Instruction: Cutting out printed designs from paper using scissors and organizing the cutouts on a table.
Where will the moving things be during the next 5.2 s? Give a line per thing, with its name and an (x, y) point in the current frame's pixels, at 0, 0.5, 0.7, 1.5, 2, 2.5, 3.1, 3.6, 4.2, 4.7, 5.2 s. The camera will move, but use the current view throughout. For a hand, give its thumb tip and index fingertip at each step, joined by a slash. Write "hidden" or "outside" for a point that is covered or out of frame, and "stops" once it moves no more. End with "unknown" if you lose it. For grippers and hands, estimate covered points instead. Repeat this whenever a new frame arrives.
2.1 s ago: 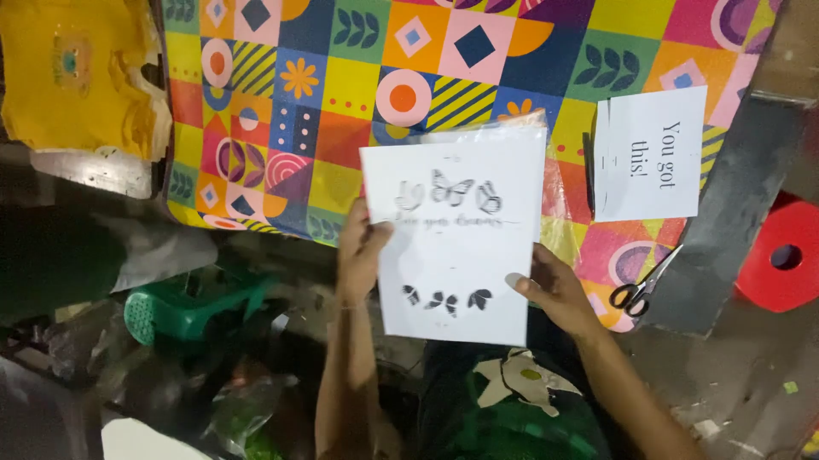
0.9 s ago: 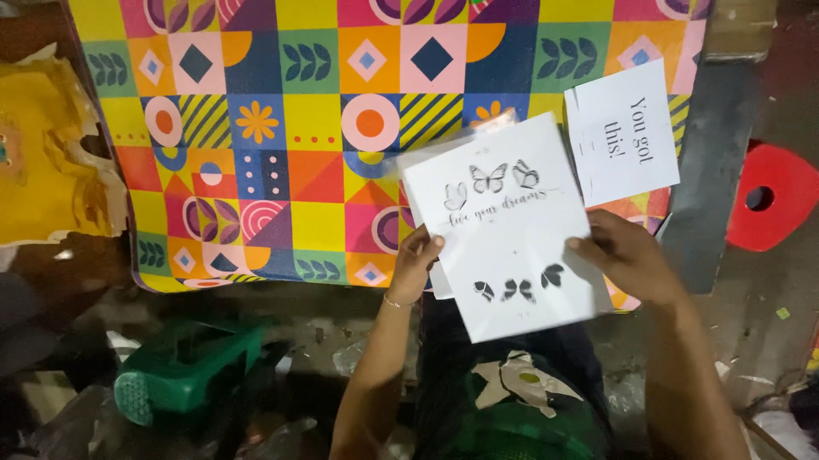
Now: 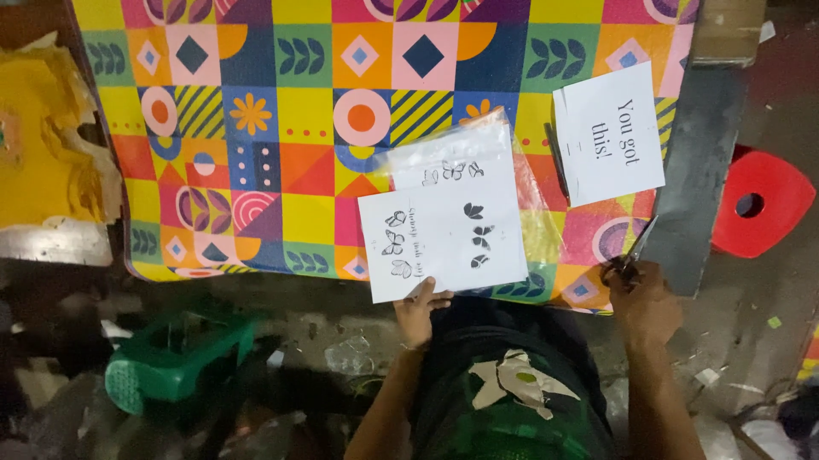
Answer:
black-handled scissors: (631, 258) (628, 263) (614, 265) (514, 325) (479, 320) (454, 309) (448, 304) (454, 299) (450, 296) stops
white paper with outlined butterflies and script lettering: (442, 239) (453, 238) (452, 239) (448, 237) (445, 231) (446, 234) (452, 231) (450, 230) (455, 232) (462, 232) (465, 234)
left hand: (432, 280)/(404, 262) (452, 279)/(451, 276) (452, 278)/(463, 278) (454, 274)/(473, 279) (441, 274)/(461, 296) (449, 278)/(457, 295) (451, 278)/(454, 282) (452, 278)/(460, 293) (459, 274)/(466, 299) stops
right hand: (611, 275)/(638, 270) (607, 274)/(634, 265) (605, 280)/(623, 259) (516, 336)/(520, 325) (487, 321)/(493, 324) (467, 309)/(473, 318) (467, 305)/(472, 313) (470, 306)/(474, 310) (466, 299)/(474, 312) (466, 294)/(474, 299) (459, 288)/(472, 299)

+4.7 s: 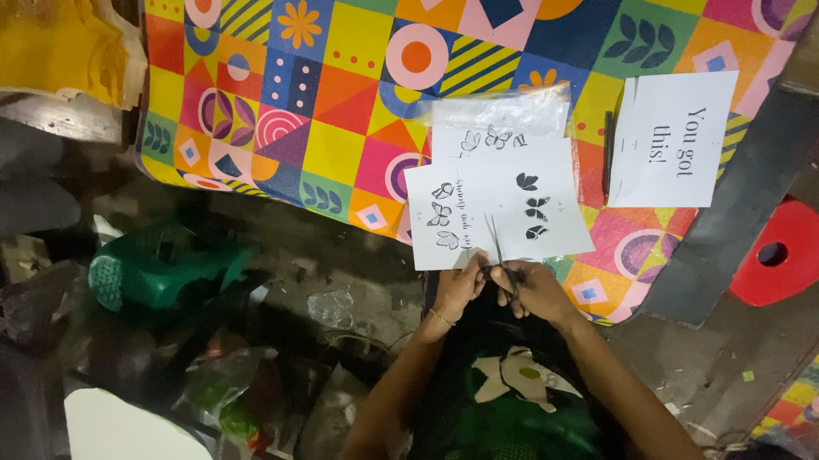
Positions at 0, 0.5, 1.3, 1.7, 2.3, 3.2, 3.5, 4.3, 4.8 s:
black-handled scissors: (499, 257) (500, 254) (501, 250) (506, 245) (502, 241) (500, 236) (501, 231) (511, 199) (521, 162)
white paper with outlined butterflies and script lettering: (495, 208) (498, 211) (496, 213) (502, 216) (498, 218) (495, 219) (494, 219) (495, 203) (495, 184)
left hand: (482, 250)/(484, 271) (484, 254)/(480, 274) (487, 258)/(481, 274) (492, 261)/(487, 270) (495, 260)/(486, 275) (494, 262)/(492, 272) (495, 265)/(493, 270) (497, 248)/(491, 266) (493, 234)/(484, 254)
right hand: (488, 270)/(491, 278) (486, 261)/(491, 277) (486, 261)/(493, 276) (491, 253)/(496, 270) (491, 249)/(497, 263) (485, 240)/(501, 262) (482, 234)/(499, 255) (492, 199)/(501, 228) (502, 168)/(503, 195)

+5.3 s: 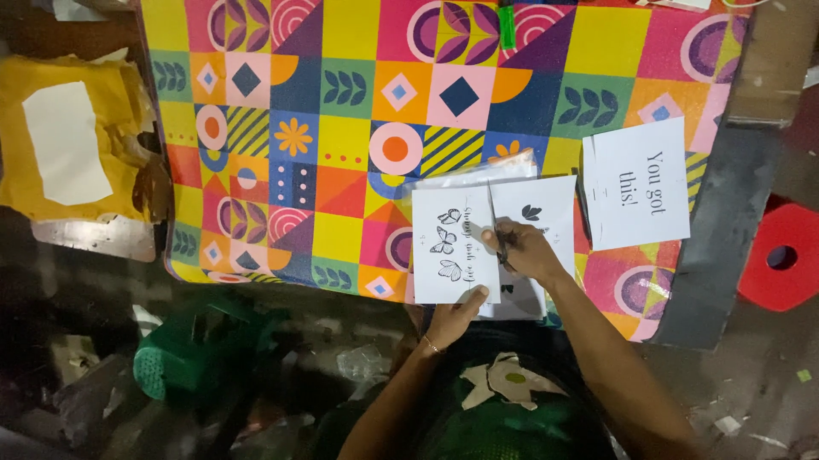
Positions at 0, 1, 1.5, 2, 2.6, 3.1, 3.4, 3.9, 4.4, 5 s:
black-handled scissors: (495, 227) (648, 298) stops
white paper with outlined butterflies and script lettering: (458, 244) (428, 250) (426, 248) (425, 243) (419, 237) (422, 237) stops
half sheet with solid black butterflies: hidden (527, 241) (527, 241) (529, 241) (545, 245) (548, 258) (555, 263) (565, 264) (572, 268) (599, 258)
left hand: (495, 279)/(486, 305) (455, 284)/(447, 285) (437, 287)/(437, 290) (416, 281)/(405, 269) (395, 266)/(389, 250) (393, 265)/(385, 251) (399, 268)/(388, 251) (404, 269)/(389, 245) (405, 271)/(390, 254) (406, 272)/(390, 254)
right hand: (479, 228)/(491, 250) (658, 307)/(661, 298) (614, 283)/(626, 281) (557, 251)/(577, 250) (595, 241)/(602, 231) (575, 268)/(597, 235) (591, 274)/(610, 244) (606, 272)/(616, 250) (617, 272)/(616, 242) (642, 265)/(654, 253)

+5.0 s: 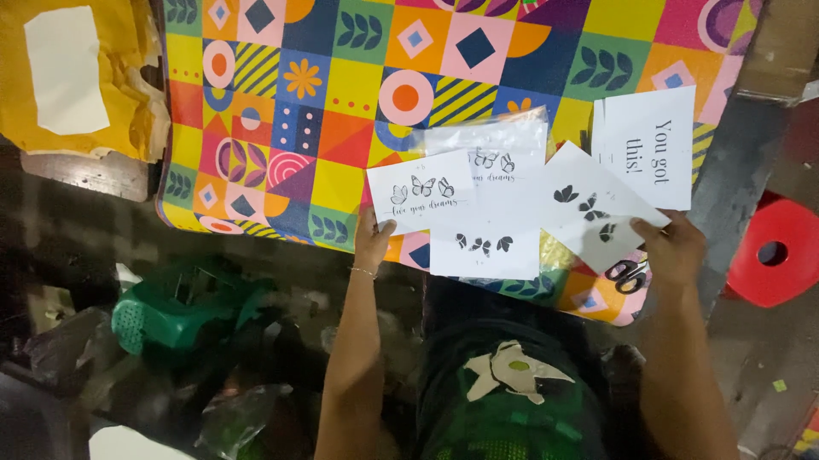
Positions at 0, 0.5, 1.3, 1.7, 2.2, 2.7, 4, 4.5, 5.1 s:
white paper with outlined butterflies and script lettering: (421, 193) (391, 190) (365, 178) stops
half sheet with solid black butterflies: (594, 208) (598, 215) (574, 248) (568, 243) (590, 244) (602, 254) (618, 262) (631, 259) (635, 240)
full sheet with two rows of butterflies and lettering: (486, 208) (486, 208) (486, 208) (486, 208) (474, 192) (482, 193) (488, 164) (366, 79) (477, 198)
left hand: (399, 218)/(385, 200) (364, 213)/(351, 201) (342, 191)/(314, 179) (431, 148)/(438, 113) (446, 113)/(442, 114) (470, 179)/(465, 117) (456, 120)/(464, 111) (340, 166)/(336, 168) (460, 261)/(453, 250)
right hand: (635, 224)/(647, 214) (650, 225)/(654, 223) (621, 249)/(631, 261) (610, 240)/(627, 239) (640, 258)/(648, 260) (647, 269)/(656, 278) (664, 282)/(682, 279) (679, 268)/(694, 261) (685, 244)/(699, 244)

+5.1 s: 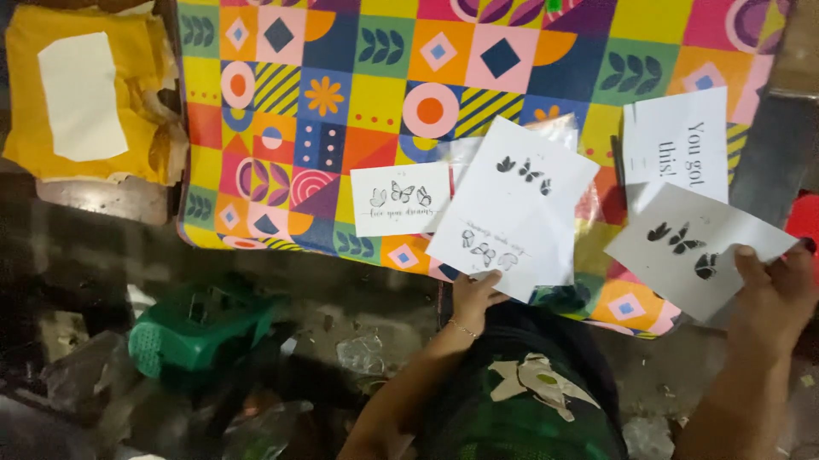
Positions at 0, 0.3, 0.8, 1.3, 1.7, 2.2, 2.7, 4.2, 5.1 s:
half sheet with solid black butterflies: (691, 245) (698, 252) (561, 245) (585, 259) (584, 261) (633, 259) (625, 261) (479, 248) (419, 213)
full sheet with two rows of butterflies and lettering: (512, 207) (523, 212) (530, 191) (525, 202) (528, 205) (528, 201) stops
left hand: (499, 272)/(488, 260) (504, 271)/(507, 273) (526, 285)/(540, 295) (488, 270)/(483, 269) (461, 260)/(452, 261) (458, 253)/(443, 253) (475, 259)/(445, 247) (428, 250)/(429, 258) (369, 215)/(371, 218)
right hand: (740, 247)/(755, 246) (715, 239)/(736, 223) (612, 232)/(624, 220) (632, 255)/(647, 250) (630, 263)/(649, 254) (685, 270)/(694, 265) (675, 271)/(682, 263) (518, 231)/(524, 223) (452, 227)/(462, 228)

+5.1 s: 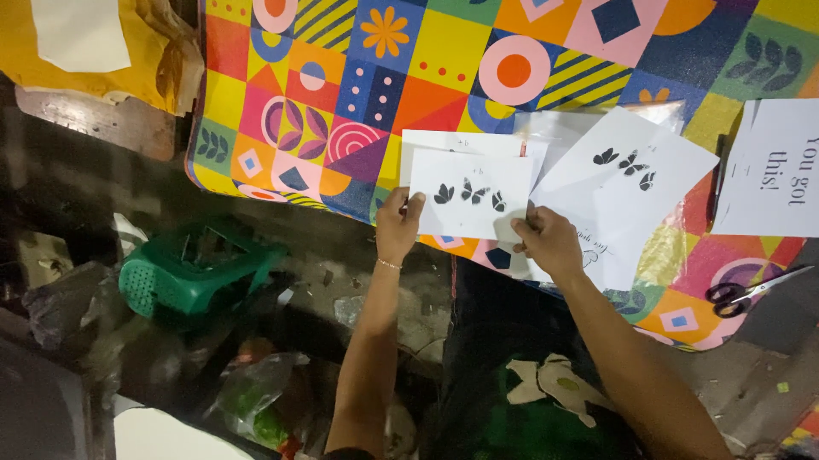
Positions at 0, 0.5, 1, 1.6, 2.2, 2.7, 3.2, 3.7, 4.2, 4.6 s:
half sheet with solid black butterflies: (470, 197) (459, 193) (458, 185) (455, 175) stops
full sheet with two rows of butterflies and lettering: (608, 198) (608, 198) (608, 198) (608, 198) (617, 206) (610, 215) (643, 219) (640, 226) (620, 227) (618, 226)
left hand: (418, 194)/(418, 197) (410, 192)/(406, 196) (409, 184)/(406, 191) (411, 175)/(404, 186) (564, 233)/(541, 185) (576, 223)/(562, 173) (661, 373)/(653, 361) (606, 269)/(603, 279) (594, 273)/(583, 269) (598, 276)/(575, 259)
right hand: (514, 222)/(520, 223) (557, 224)/(585, 201) (555, 234)/(595, 198) (555, 236)/(596, 200) (568, 238)/(602, 202) (666, 225)/(714, 214) (699, 256)/(699, 267) (716, 294)/(702, 313) (733, 295)/(765, 306) (717, 300)/(749, 306)

